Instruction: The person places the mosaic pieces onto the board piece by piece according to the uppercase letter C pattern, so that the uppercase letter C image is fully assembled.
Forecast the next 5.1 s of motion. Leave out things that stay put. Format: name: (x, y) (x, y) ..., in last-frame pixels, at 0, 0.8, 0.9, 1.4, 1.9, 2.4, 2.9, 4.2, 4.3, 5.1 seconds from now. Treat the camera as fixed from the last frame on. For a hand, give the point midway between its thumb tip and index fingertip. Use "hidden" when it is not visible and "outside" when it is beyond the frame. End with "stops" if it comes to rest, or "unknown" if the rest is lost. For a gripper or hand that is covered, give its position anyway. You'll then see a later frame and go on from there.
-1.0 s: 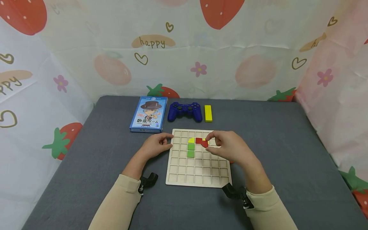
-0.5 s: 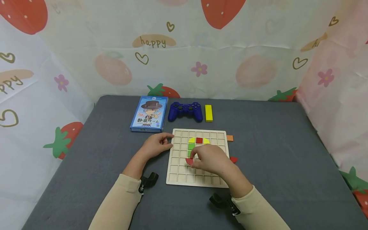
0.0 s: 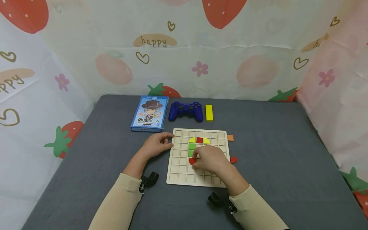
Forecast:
orange square mosaic piece: (231, 137) (231, 137) (231, 137) (230, 138) (230, 138) (230, 138) (229, 134) (202, 155) (200, 158) (199, 162)
right hand: (190, 161) (194, 153) (197, 150) (214, 137) (224, 133) (227, 136) (226, 133) (200, 154) (199, 157) (197, 159)

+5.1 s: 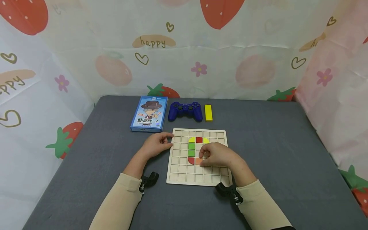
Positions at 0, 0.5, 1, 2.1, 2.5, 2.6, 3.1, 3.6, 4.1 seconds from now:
red quarter-circle mosaic piece: (233, 160) (233, 160) (233, 160) (233, 160) (233, 159) (234, 159) (229, 154) (212, 155) hidden
right hand: (197, 159) (205, 149) (221, 146) (228, 157) (227, 157) (227, 158) (223, 153) (208, 155) unknown

